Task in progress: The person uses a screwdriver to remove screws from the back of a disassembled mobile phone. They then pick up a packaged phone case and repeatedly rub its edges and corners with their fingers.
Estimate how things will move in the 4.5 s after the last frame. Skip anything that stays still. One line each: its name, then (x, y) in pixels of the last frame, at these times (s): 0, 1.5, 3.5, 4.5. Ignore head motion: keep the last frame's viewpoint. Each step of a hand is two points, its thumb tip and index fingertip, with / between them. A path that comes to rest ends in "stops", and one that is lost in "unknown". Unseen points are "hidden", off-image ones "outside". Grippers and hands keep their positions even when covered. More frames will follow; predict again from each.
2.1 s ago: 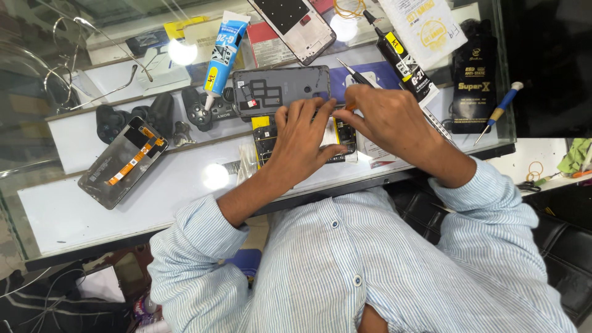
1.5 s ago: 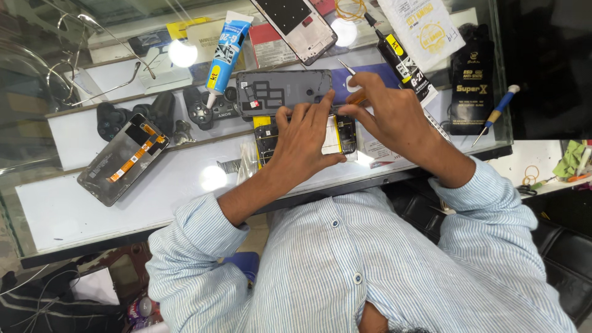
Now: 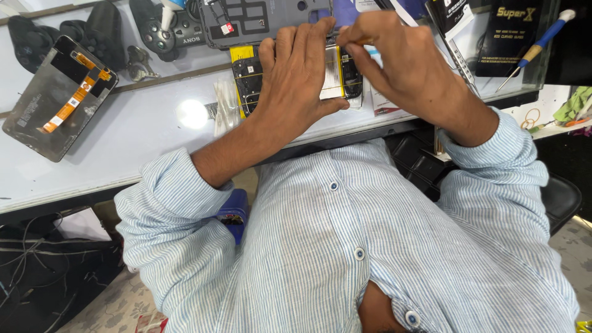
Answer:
orange precision screwdriver: hidden (372, 29) (435, 38) (411, 64)
right hand: (347, 42)/(362, 18) (347, 33)/(359, 14) (395, 49)/(458, 13) (398, 57)/(436, 46)

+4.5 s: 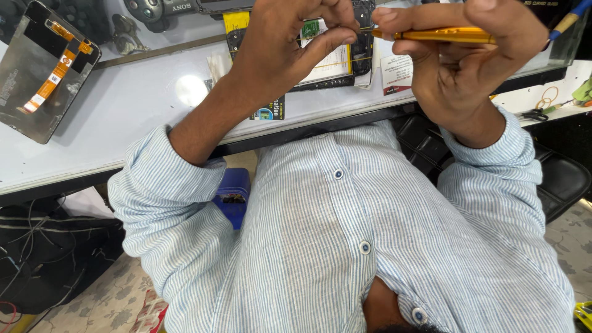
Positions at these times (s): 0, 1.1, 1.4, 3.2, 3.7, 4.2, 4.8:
orange precision screwdriver: (435, 34) (421, 14) (416, 15) hidden (380, 18) (393, 17) (407, 15)
left hand: (354, 39)/(345, 19) (347, 85)/(351, 31) (348, 84)/(350, 30) (350, 80)/(343, 36) (348, 82)/(343, 39) (349, 81)/(344, 36) (348, 82)/(344, 32)
right hand: (419, 26)/(469, 11) (408, 7)/outside (405, 8)/outside unknown

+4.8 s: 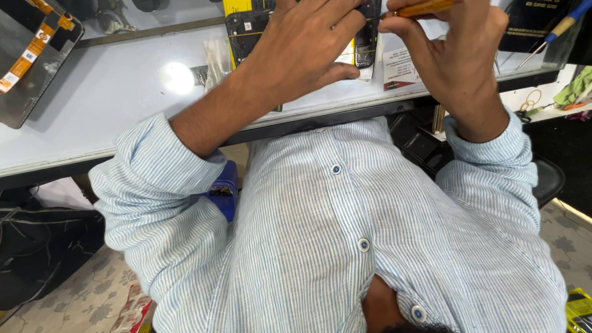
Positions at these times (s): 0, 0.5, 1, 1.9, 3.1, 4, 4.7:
orange precision screwdriver: (421, 9) (459, 22) (461, 23) (460, 20) (465, 31) (459, 25) (465, 28)
left hand: (351, 76)/(352, 24) outside outside outside (374, 14)/(367, 5) stops
right hand: (391, 26)/outside (416, 24)/(492, 10) (418, 18)/outside (435, 18)/outside (445, 24)/(518, 9) (442, 19)/outside (448, 21)/(519, 2)

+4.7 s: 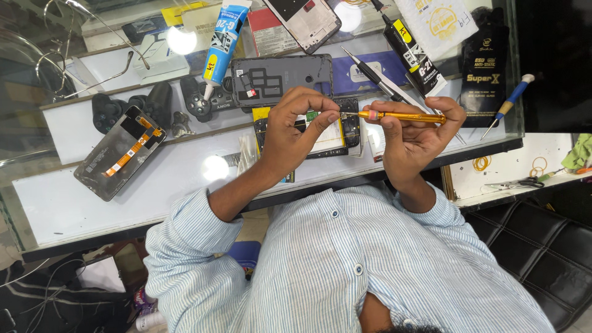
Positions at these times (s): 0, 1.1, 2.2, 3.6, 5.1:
orange precision screwdriver: (399, 117) (395, 121) (389, 131) (375, 138) (366, 150)
left hand: (336, 116)/(334, 110) (340, 121)/(335, 114) (330, 155)/(332, 101) (331, 154)/(332, 106) (254, 98)/(255, 98)
right hand: (387, 113)/(426, 99) (380, 123)/(417, 112) (374, 131)/(402, 110) (354, 145)/(376, 129) (350, 154)/(361, 143)

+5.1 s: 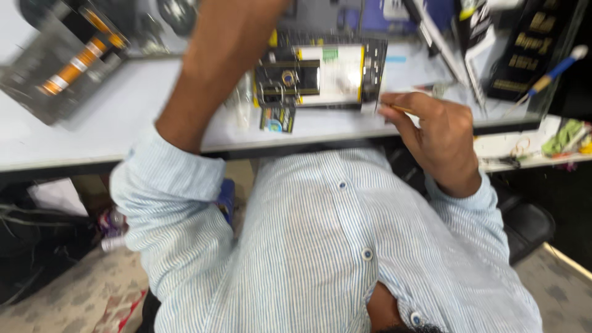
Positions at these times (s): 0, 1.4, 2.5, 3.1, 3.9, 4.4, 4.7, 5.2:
orange precision screwdriver: (403, 109) (401, 94) (451, 100) (441, 100) (454, 103) (442, 96) (442, 93) (441, 87)
left hand: (272, 10)/(273, 11) (362, 97)/(361, 86) (373, 80)/(369, 56) (377, 83)/(373, 59) (363, 50)/(352, 31) (362, 53)/(351, 34) (363, 54)/(351, 38) (364, 71)/(359, 56)
right hand: (381, 110)/(402, 99) (382, 105)/(409, 84) (425, 94)/(484, 90) (420, 92)/(474, 89) (433, 92)/(495, 106) (420, 82)/(483, 96) (418, 80)/(483, 91) (414, 78)/(485, 73)

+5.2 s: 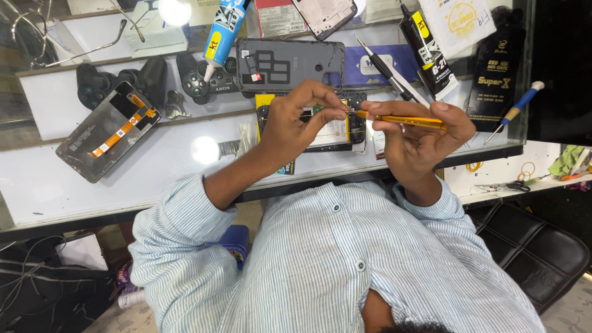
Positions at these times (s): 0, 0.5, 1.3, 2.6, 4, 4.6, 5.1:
orange precision screwdriver: (401, 119) (371, 116) (376, 128) (357, 136) (370, 136) stops
left hand: (341, 113)/(335, 103) (347, 125)/(347, 100) (339, 148)/(350, 87) (337, 145)/(346, 95) (339, 148)/(341, 83) (337, 148)/(337, 84) (336, 148)/(336, 91)
right hand: (380, 114)/(427, 106) (358, 118)/(387, 95) (365, 128)/(383, 110) (360, 142)/(365, 136) (351, 139)/(369, 123) (353, 153)/(365, 142) (354, 139)/(375, 120)

